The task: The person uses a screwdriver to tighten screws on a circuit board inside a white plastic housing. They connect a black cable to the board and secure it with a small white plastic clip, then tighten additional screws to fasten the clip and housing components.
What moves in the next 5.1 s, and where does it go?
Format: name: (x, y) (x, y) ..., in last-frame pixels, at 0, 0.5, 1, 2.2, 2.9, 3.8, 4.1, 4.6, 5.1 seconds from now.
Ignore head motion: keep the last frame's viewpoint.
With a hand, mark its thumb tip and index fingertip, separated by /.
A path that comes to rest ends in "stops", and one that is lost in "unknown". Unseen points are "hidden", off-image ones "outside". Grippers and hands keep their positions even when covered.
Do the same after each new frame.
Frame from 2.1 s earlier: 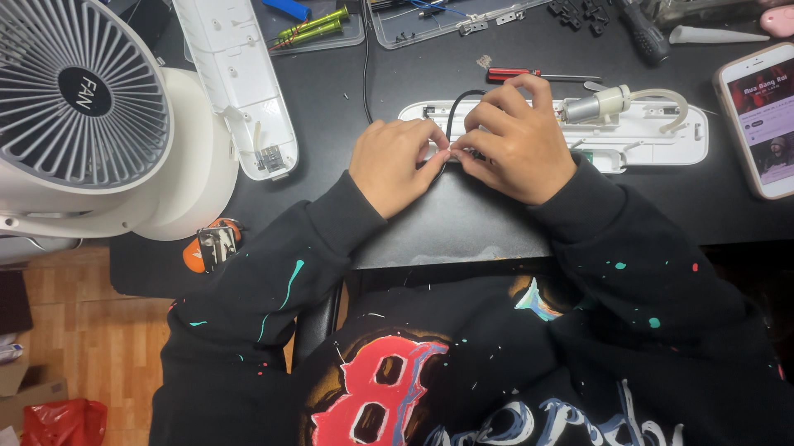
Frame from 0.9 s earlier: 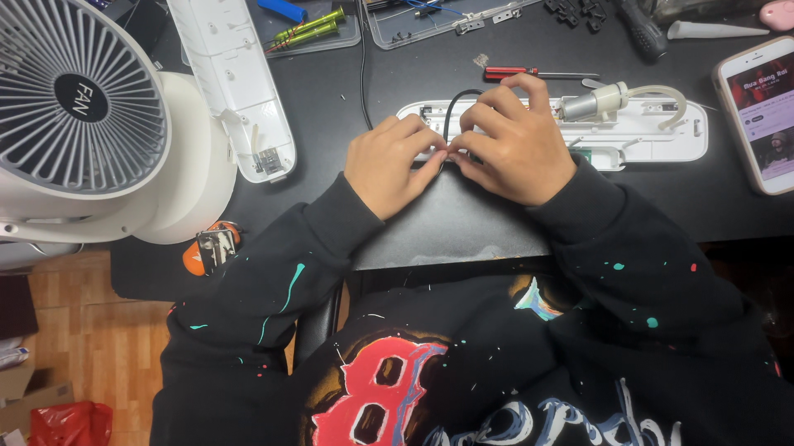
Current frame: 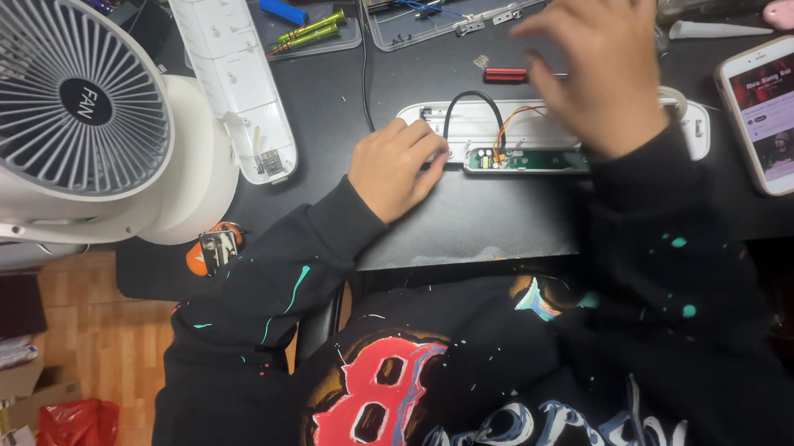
red-handled screwdriver: (516, 76) (498, 60) (535, 56) (477, 112) (470, 125) (449, 137) (452, 142) (461, 135) (461, 122)
right hand: (533, 53)/(520, 36) (507, 60)/(510, 57) (530, 56)/outside (459, 121)/(476, 75) (452, 132)/(465, 101) (437, 146)/(428, 124) (440, 144)/(437, 135) (434, 147)/(446, 122) (449, 129)/(432, 104)

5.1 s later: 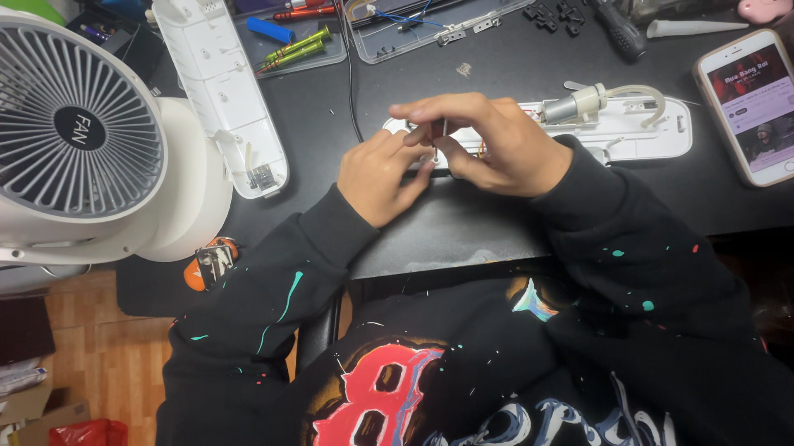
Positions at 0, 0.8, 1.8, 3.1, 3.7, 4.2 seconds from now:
red-handled screwdriver: (437, 130) (442, 120) (446, 115) (440, 131) (443, 133) (448, 134)
right hand: (429, 136)/(409, 114) (439, 116)/(424, 98) (449, 114)/(426, 88) (429, 141)/(429, 114) (429, 137)/(423, 114) (429, 146)/(428, 119)

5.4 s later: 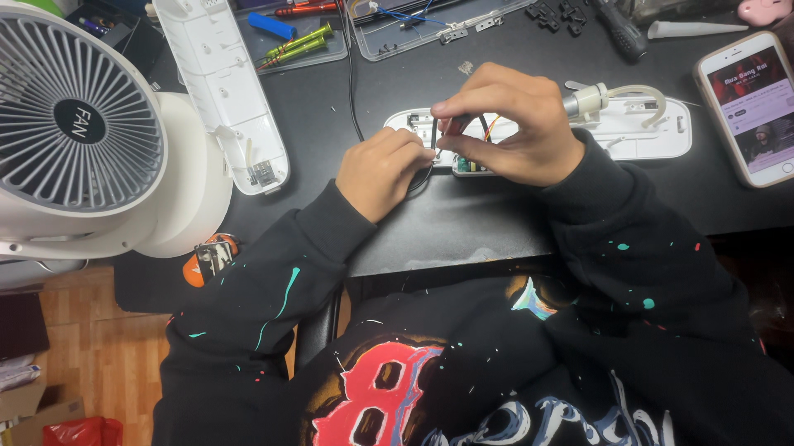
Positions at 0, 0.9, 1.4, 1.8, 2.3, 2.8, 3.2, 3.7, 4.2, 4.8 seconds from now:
red-handled screwdriver: (454, 129) (452, 126) (457, 127) (446, 132) (455, 133) (456, 129) (455, 135) (455, 133) (456, 124) (466, 117)
right hand: (434, 133)/(438, 112) (437, 136)/(438, 104) (434, 136)/(439, 110) (442, 132)/(423, 119) (437, 134)/(448, 124) (435, 139)/(436, 117) (464, 123)/(440, 130) (434, 148)/(446, 126) (433, 136)/(456, 108) (449, 116)/(469, 88)

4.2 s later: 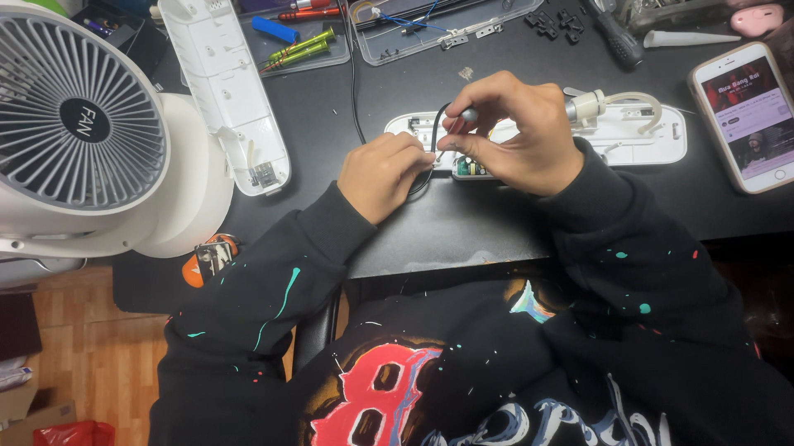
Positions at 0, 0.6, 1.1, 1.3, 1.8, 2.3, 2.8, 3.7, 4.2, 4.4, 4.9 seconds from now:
red-handled screwdriver: (458, 128) (468, 122) (482, 113) (481, 111) (480, 113) (480, 113) (480, 115) (480, 114) (480, 115) (472, 119) (459, 123)
tiny metal screw: (334, 113) (334, 113) (334, 113) hidden hidden hidden hidden (436, 151) (436, 152) (428, 159) (423, 162)
left hand: (426, 158)/(425, 161) (429, 160)/(427, 155) (315, 109)/(329, 106) (330, 112)/(329, 121) (317, 117)/(324, 124) (320, 120)/(332, 102) (420, 155)/(426, 152) (420, 164)/(434, 152) (421, 164)/(434, 151) (420, 164)/(427, 150) (421, 166)/(418, 149)
right hand: (435, 139)/(458, 112) (451, 120)/(471, 93) (468, 110)/(490, 81) (468, 110)/(487, 83) (464, 113)/(485, 84) (465, 114)/(484, 85) (463, 114)/(485, 86) (464, 115)/(486, 85) (464, 115)/(486, 88) (459, 122)/(477, 88) (448, 127)/(459, 94)

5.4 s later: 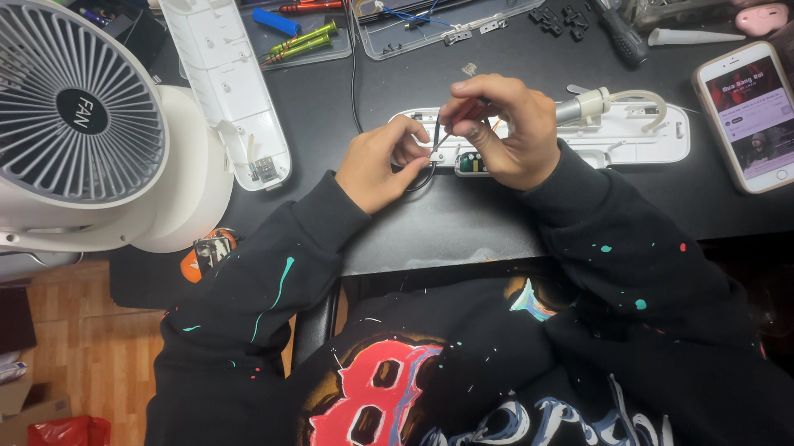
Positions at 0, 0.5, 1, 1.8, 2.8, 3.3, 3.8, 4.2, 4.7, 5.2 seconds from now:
red-handled screwdriver: (459, 118) (436, 127) (422, 117) (430, 120) (433, 130) (435, 126) (433, 126) (437, 127) (441, 126) (438, 120)
right hand: (455, 120)/(459, 91) (416, 133)/(420, 111) (417, 115)/(401, 93) (423, 119)/(413, 97) (415, 129)/(417, 113) (434, 122)/(417, 105) (418, 127)/(424, 108) (418, 137)/(428, 110) (449, 122)/(420, 102) (430, 126)/(434, 96)

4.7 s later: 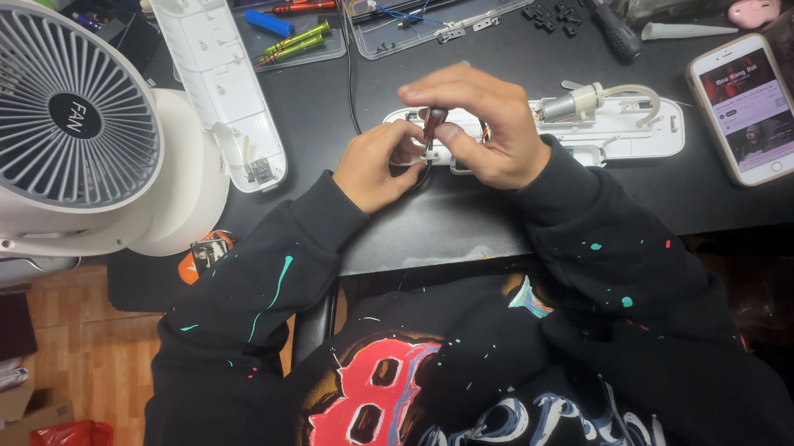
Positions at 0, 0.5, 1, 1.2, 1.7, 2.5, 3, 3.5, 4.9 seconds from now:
right hand: (441, 120)/(411, 100) (422, 124)/(426, 94) (416, 130)/(427, 107) (412, 141)/(430, 112) (419, 143)/(416, 120) (416, 139)/(438, 103) (425, 127)/(422, 111) (417, 130)/(445, 96) (419, 130)/(435, 100)

